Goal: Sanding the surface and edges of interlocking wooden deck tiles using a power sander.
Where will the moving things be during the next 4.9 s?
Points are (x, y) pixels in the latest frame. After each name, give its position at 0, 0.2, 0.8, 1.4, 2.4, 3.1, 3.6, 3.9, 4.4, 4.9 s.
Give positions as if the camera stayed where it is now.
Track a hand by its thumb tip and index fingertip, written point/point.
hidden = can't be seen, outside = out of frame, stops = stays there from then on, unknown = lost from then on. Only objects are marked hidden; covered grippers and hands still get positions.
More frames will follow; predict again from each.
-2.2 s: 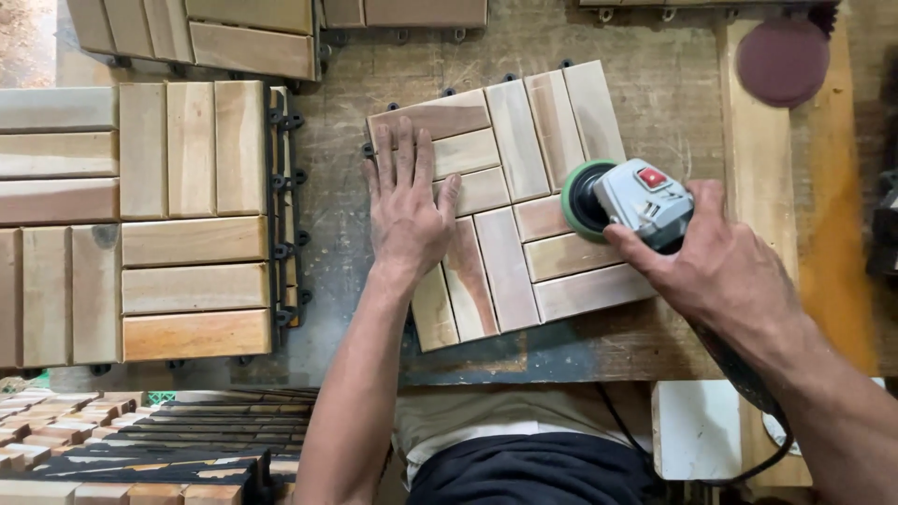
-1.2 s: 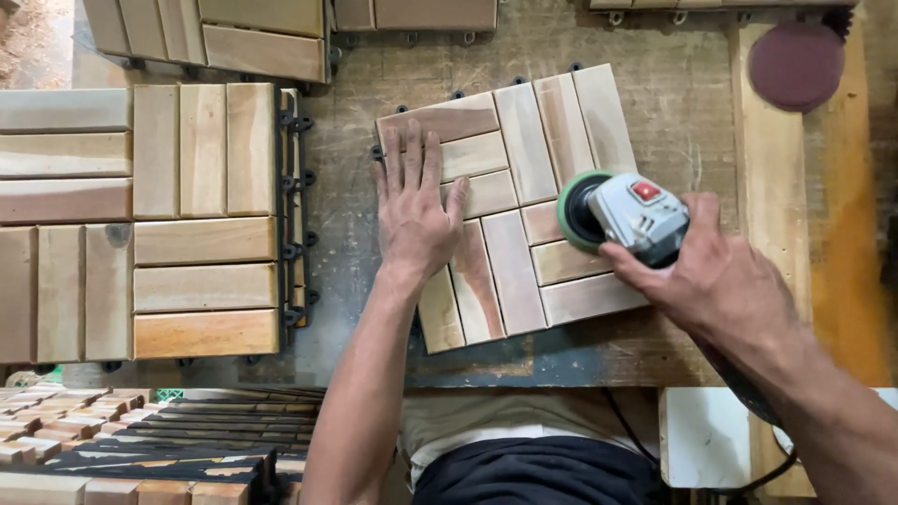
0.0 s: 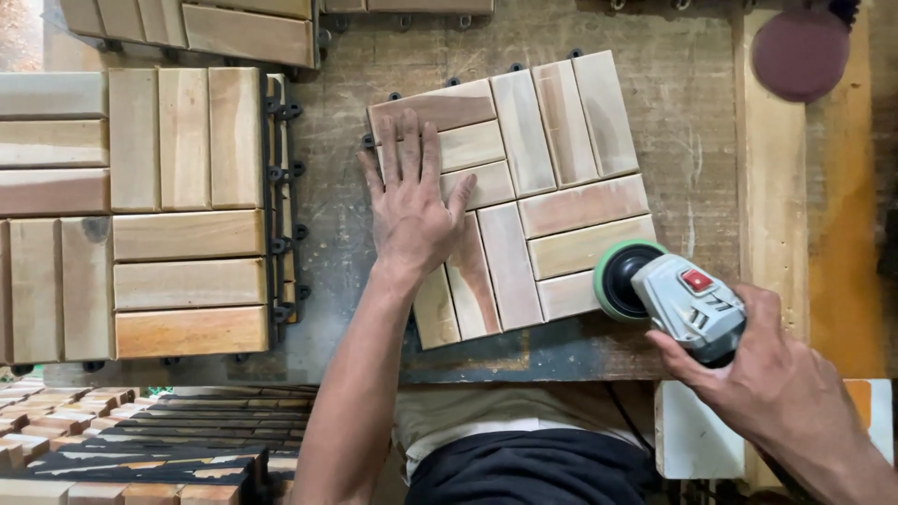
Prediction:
corded power sander with green pad: (699, 317) (637, 330) (641, 315) (716, 263) (683, 202) (651, 241) (620, 227) (791, 247) (863, 183) outside
wooden slat deck tile: (516, 201) (518, 197) (520, 195) (519, 197) (519, 197) (518, 197) (521, 198) (520, 197) (520, 204) (495, 215)
left hand: (472, 175)/(427, 117) (473, 176)/(426, 117) (467, 178)/(434, 122) (463, 179)/(432, 121) (461, 177)/(430, 120) (454, 174)/(432, 120) (449, 174)/(433, 122) (441, 171)/(428, 125) (628, 278)/(640, 238) (627, 365)/(607, 336)
right hand: (655, 350)/(736, 299) (607, 366)/(678, 306) (611, 355)/(681, 293) (669, 281)/(757, 247) (637, 214)/(720, 191) (615, 265)/(688, 221) (586, 251)/(656, 222) (864, 164)/(794, 178) unknown

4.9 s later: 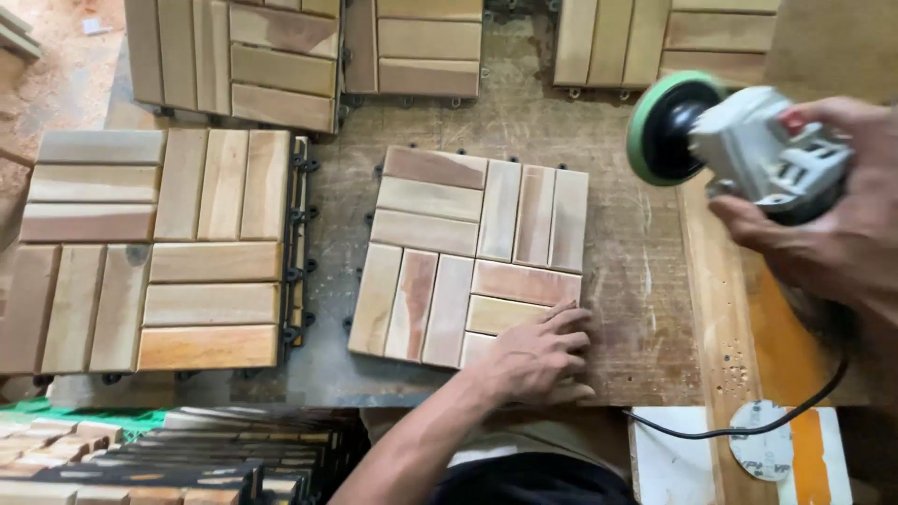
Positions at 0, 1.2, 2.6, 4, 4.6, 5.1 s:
corded power sander with green pad: (779, 166) (602, 267) (564, 270) (630, 241) (568, 269) (571, 310)
wooden slat deck tile: (474, 258) (487, 248) stops
left hand: (592, 389)/(575, 365) (502, 176)/(490, 144) (450, 200)/(429, 163) stops
right hand: (691, 219)/(753, 132) (584, 298)/(584, 219) (546, 295)/(551, 220) (601, 254)/(626, 200) (546, 296)/(557, 218) (555, 343)/(558, 258)

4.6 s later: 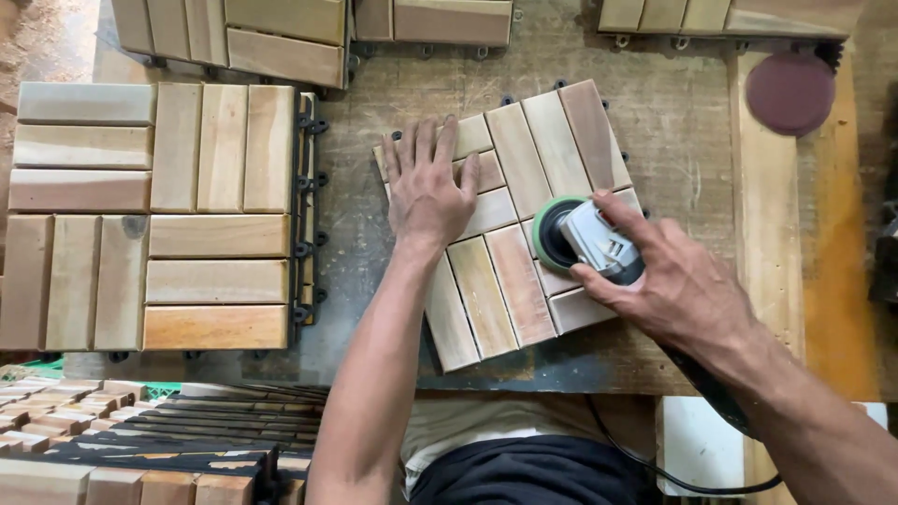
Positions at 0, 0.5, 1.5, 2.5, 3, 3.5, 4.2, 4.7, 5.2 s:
corded power sander with green pad: (609, 250) (609, 295) (673, 276) (678, 292) (681, 271) (662, 263) (646, 262) (621, 277) (601, 314)
right hand: (582, 279)/(600, 190) (589, 330)/(598, 236) (638, 302)/(668, 217) (643, 320)/(674, 233) (645, 288)/(681, 214) (626, 283)/(662, 206) (609, 289)/(644, 206) (589, 308)/(619, 218) (572, 346)/(593, 255)

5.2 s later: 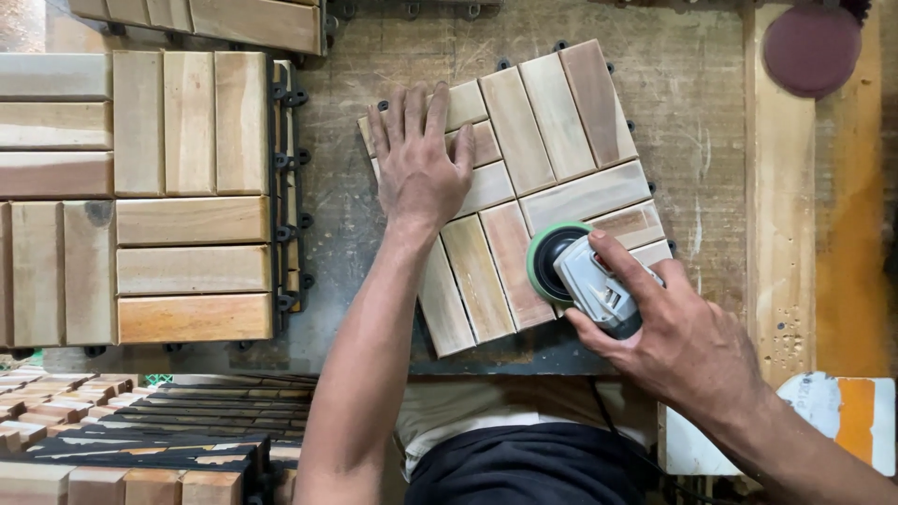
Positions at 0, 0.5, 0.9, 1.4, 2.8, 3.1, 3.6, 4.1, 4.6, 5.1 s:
corded power sander with green pad: (606, 295) (692, 282) (709, 278) (620, 287) (517, 128) (495, 125) (621, 187) (646, 264) (593, 300) (554, 214)
wooden slat deck tile: (518, 199) (518, 198) (518, 196) (517, 198) (525, 194) (549, 197) (524, 198) (516, 196) (519, 195) (502, 205)
left hand: (472, 129)/(441, 87) (471, 128)/(442, 87) (470, 128)/(441, 85) (465, 128)/(441, 85) (395, 117)/(382, 78) (430, 119)/(419, 86) (435, 127)/(423, 93) (459, 126)/(442, 90) (449, 130)/(444, 90) (405, 127)/(418, 86)
right hand: (575, 328)/(599, 232) (652, 309)/(689, 219) (664, 303)/(709, 217) (584, 321)/(616, 223) (497, 155)/(519, 77) (491, 155)/(517, 77) (592, 210)/(619, 140) (617, 298)/(646, 202) (570, 342)/(575, 237) (533, 254)/(537, 163)

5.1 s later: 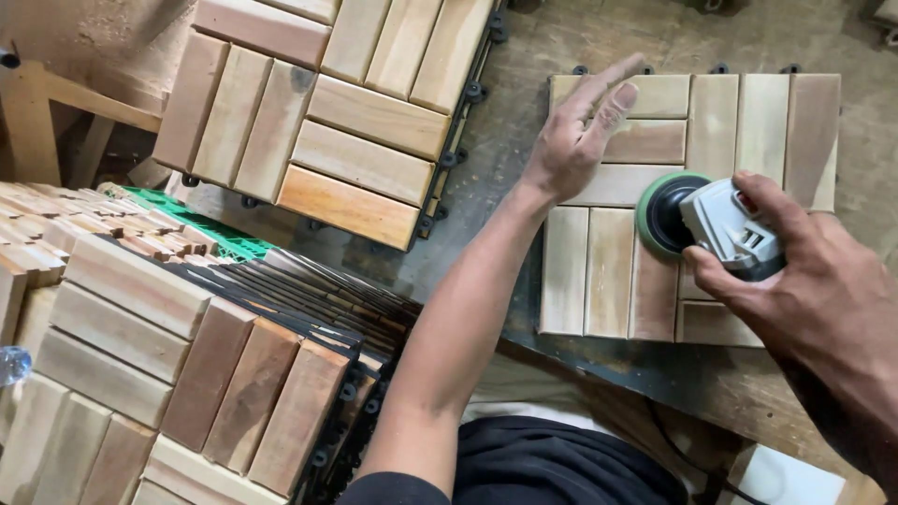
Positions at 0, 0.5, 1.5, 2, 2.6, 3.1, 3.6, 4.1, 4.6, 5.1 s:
corded power sander with green pad: (738, 236) (717, 293) (703, 279) (669, 287) (681, 338) (735, 276) (748, 314) (725, 347) (720, 367) (729, 342)
left hand: (627, 94)/(641, 59) (632, 100)/(643, 59) (622, 87)/(640, 51) (630, 94)/(648, 56) (633, 99)/(651, 60) (631, 117)/(637, 69) (647, 125)/(639, 71) stops
right hand: (696, 268)/(738, 178) (679, 328)/(716, 228) (667, 317)/(704, 218) (640, 327)/(671, 229) (654, 377)/(680, 276) (698, 307)/(741, 213) (707, 348)/(756, 254) (689, 377)/(734, 283) (683, 395)/(721, 303) (695, 374)/(740, 276)

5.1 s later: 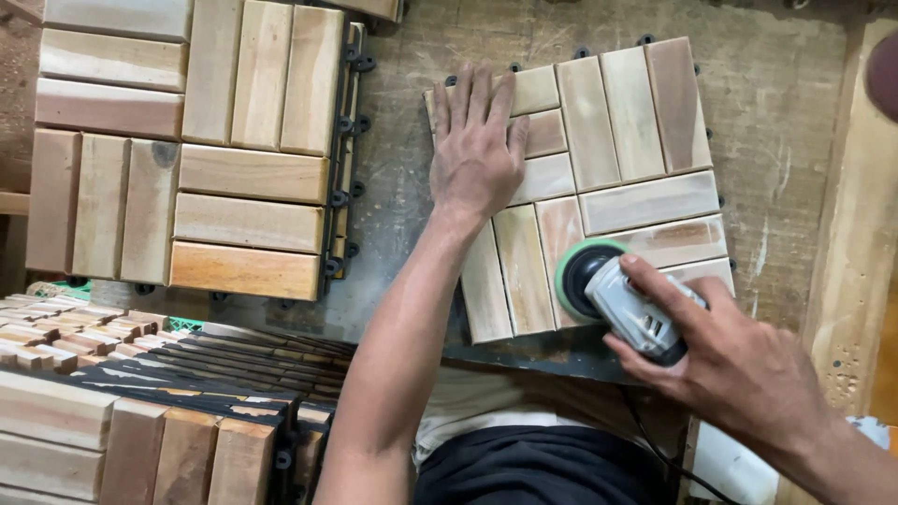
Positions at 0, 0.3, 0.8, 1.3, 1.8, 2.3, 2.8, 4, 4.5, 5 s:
corded power sander with green pad: (640, 317) (628, 278) (633, 223) (607, 227) (588, 230) (543, 249) (519, 284) (739, 211) (680, 228) (787, 226)
wooden slat deck tile: (577, 194) (578, 190) (578, 193) (578, 195) (573, 196) (562, 198) (562, 198) (584, 191) (588, 179) (592, 183)
left hand: (527, 120)/(508, 71) (525, 175)/(501, 118) (564, 370)/(550, 316) (528, 346)/(467, 282) (525, 348)/(448, 275) (511, 398)/(403, 283) (503, 401)/(399, 280) (556, 212)/(514, 145) (560, 200)/(524, 128) (561, 200)/(523, 126)
right hand: (619, 354)/(634, 252) (606, 317)/(624, 214) (602, 270)/(622, 167) (584, 278)/(595, 174) (569, 284)/(571, 178) (530, 302)/(520, 200) (513, 332)/(491, 232) (692, 229)/(746, 152) (640, 262)/(690, 172) (732, 222)/(801, 165)

